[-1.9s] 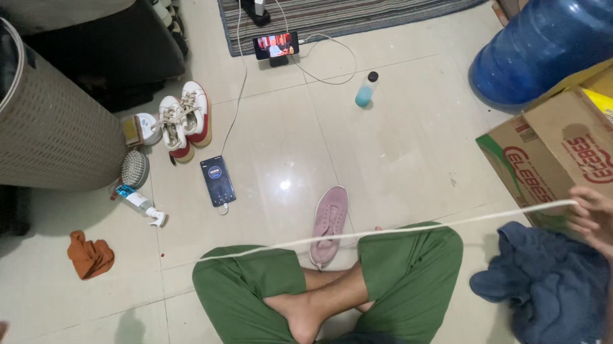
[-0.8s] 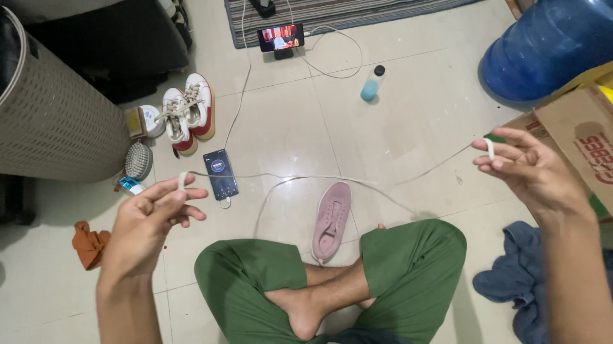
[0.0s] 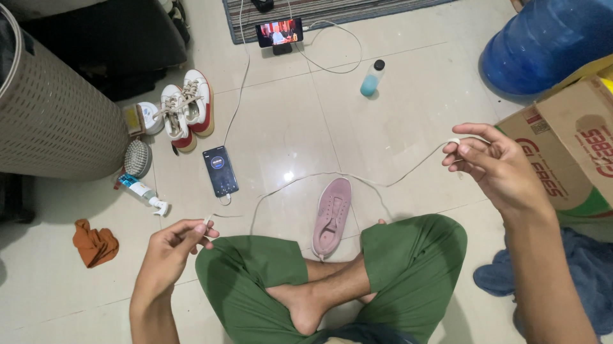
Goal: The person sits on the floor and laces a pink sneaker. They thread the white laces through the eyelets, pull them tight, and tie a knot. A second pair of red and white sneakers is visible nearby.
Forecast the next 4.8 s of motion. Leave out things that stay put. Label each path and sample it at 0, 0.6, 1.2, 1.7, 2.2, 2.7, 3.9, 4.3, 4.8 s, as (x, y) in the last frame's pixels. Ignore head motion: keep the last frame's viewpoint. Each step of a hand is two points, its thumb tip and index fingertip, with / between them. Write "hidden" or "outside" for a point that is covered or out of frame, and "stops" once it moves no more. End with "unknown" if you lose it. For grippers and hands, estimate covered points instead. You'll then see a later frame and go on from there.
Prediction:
white shoelace: (330, 173) (333, 177) (336, 178) (321, 178) (320, 171) (323, 171) (312, 173) (316, 172) (319, 173)
left hand: (203, 225)/(213, 227) (224, 225)/(227, 230) (234, 222)/(238, 229) (283, 232)/(280, 223) (376, 265)/(374, 263) (373, 244)/(364, 250) (349, 214)/(345, 206) stops
right hand: (460, 148)/(454, 134) (481, 146)/(476, 134) (474, 148)/(471, 137) (448, 199)/(445, 192) (391, 261)/(387, 255) (369, 262)/(365, 258) (362, 201)/(360, 198) (359, 202)/(358, 197) (356, 205)/(355, 202)

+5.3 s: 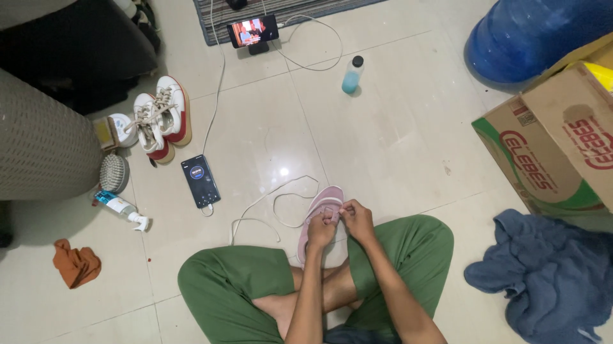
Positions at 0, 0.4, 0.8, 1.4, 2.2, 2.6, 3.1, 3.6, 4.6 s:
pink sneaker: (321, 216) (319, 216) (318, 218) (318, 217) (317, 217) (318, 217) (319, 221) (318, 230) (315, 231)
left hand: (336, 222)/(334, 214) (336, 221)/(335, 215) (336, 220)/(338, 214) (339, 214)/(338, 214) (334, 220)/(333, 222) (333, 224)/(332, 226) (325, 229)/(327, 228) (285, 238)/(273, 232) (299, 223)/(301, 214)
right hand: (340, 210)/(341, 207) (341, 212)/(340, 211) (339, 212)/(335, 211) (339, 214)/(337, 211) (336, 216)/(336, 213) (336, 215)/(337, 212) (335, 222)/(335, 216) (332, 228)/(332, 222) (325, 220)/(326, 215)

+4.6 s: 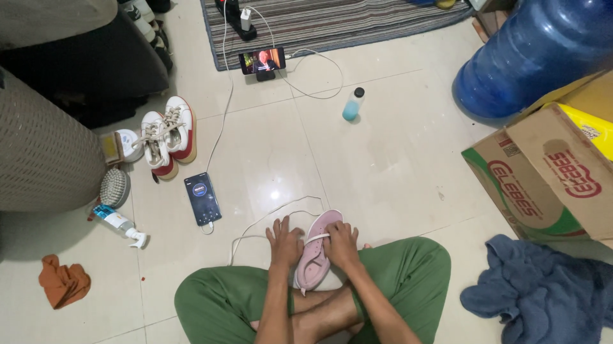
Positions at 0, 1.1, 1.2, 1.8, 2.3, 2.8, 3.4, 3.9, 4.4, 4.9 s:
white shoelace: (302, 199) (302, 225) (294, 225) (288, 254) (311, 261) (351, 201) (354, 183) (352, 184) (344, 182) (313, 185)
left hand: (300, 242)/(302, 233) (277, 220)/(278, 232) (264, 219)/(266, 233) (247, 243)/(246, 271) (276, 270)/(261, 301) (212, 303)/(214, 334) outside outside outside (219, 299)/(232, 295)
right hand: (325, 239)/(326, 235) (340, 226)/(337, 230) (340, 225)/(338, 229) (330, 224)/(325, 209) (333, 247)/(334, 259) (413, 148)/(409, 163) (436, 106)/(429, 119) (430, 115)/(425, 126) (419, 120)/(412, 128) (363, 182)/(355, 177)

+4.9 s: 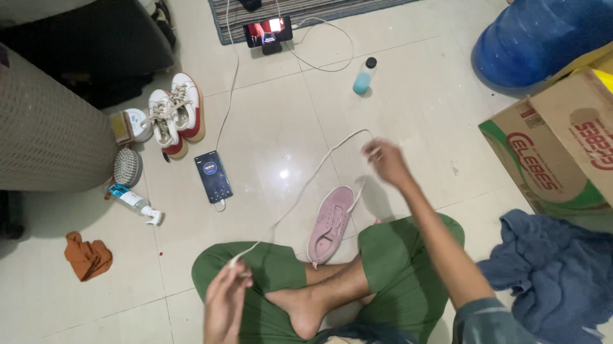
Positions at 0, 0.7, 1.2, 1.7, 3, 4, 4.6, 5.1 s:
left hand: (233, 271)/(246, 267) (316, 224)/(317, 219) (318, 219)/(321, 216) (318, 231)/(319, 229) (318, 230)/(317, 226) (328, 209)/(330, 204) (326, 206)/(332, 199) (331, 210)/(333, 206)
right hand: (374, 156)/(366, 152) (348, 218)/(345, 211) (345, 214)/(343, 211) (345, 218)/(353, 204) (335, 218)/(337, 215) (337, 210)/(335, 208) stops

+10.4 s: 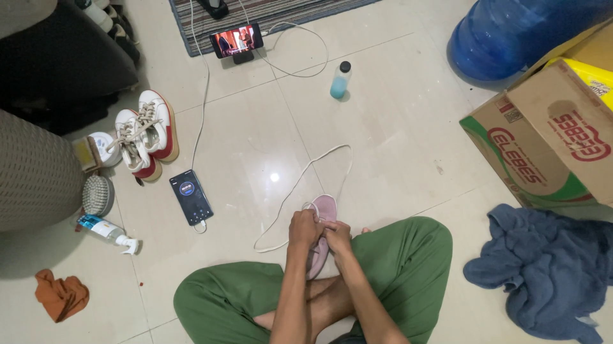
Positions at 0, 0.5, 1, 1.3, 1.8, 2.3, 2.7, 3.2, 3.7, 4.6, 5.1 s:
left hand: (319, 225)/(316, 225) (314, 216)/(315, 219) stops

